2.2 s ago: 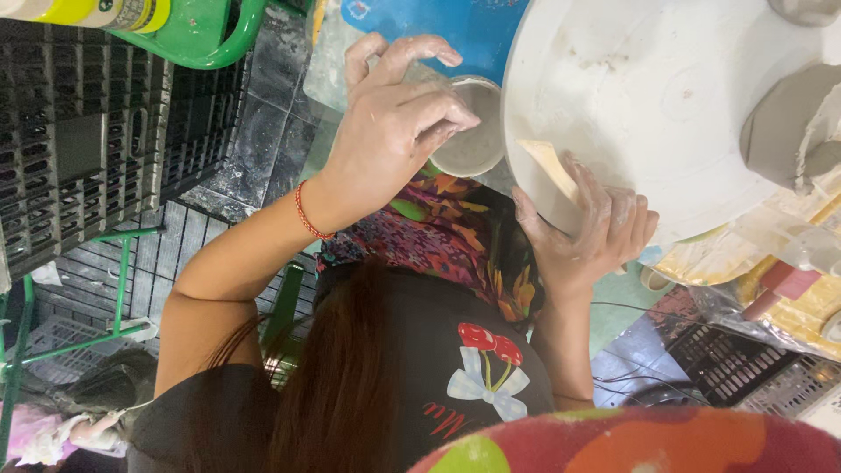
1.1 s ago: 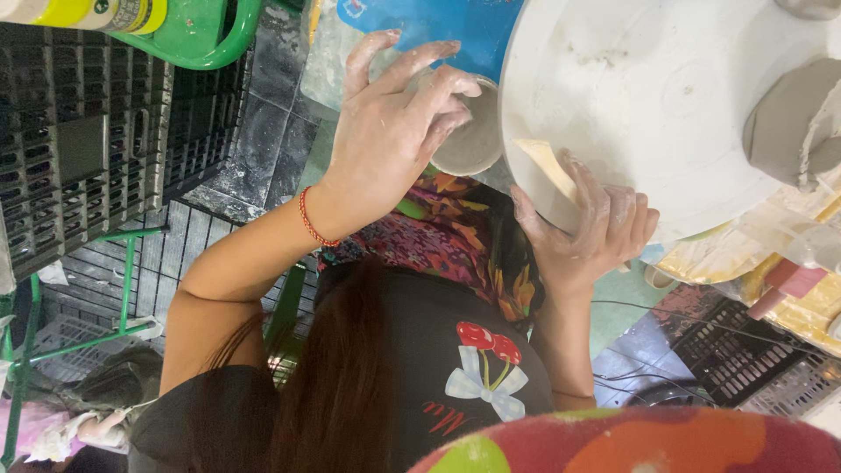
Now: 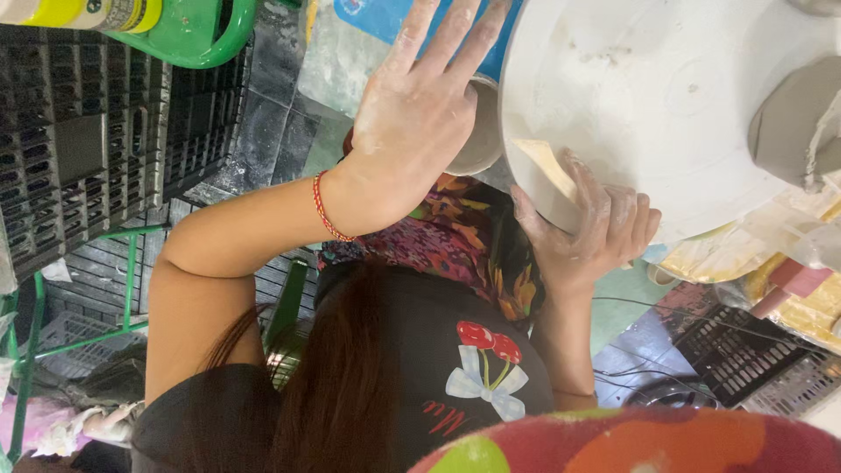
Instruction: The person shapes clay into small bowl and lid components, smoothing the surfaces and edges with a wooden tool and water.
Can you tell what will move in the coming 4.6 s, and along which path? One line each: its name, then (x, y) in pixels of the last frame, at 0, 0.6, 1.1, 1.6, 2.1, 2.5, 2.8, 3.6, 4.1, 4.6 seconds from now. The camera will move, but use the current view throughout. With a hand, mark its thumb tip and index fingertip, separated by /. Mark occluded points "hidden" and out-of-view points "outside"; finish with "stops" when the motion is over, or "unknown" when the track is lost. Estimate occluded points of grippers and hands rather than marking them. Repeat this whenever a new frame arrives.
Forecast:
wooden sculpting tool: (572, 196) (575, 198) (577, 198) (577, 199) (577, 199) (578, 201) (606, 196) (632, 152) stops
left hand: (425, 99)/(425, 93) (428, 95)/(435, 73) (426, 90)/(429, 80) (435, 97)/(435, 90) (441, 95)/(440, 84) (439, 97)/(441, 77) (437, 123)/(435, 105) (468, 141)/(449, 137) (469, 142)/(456, 130) (472, 153)/(460, 139)
right hand: (511, 178)/(574, 161) (514, 178)/(575, 162) (514, 180)/(579, 163) (513, 179)/(578, 164) (510, 180)/(579, 164) (515, 186)/(581, 165) (564, 191)/(620, 166) (490, 165)/(505, 153) (478, 151)/(495, 149) (488, 154)/(496, 148)

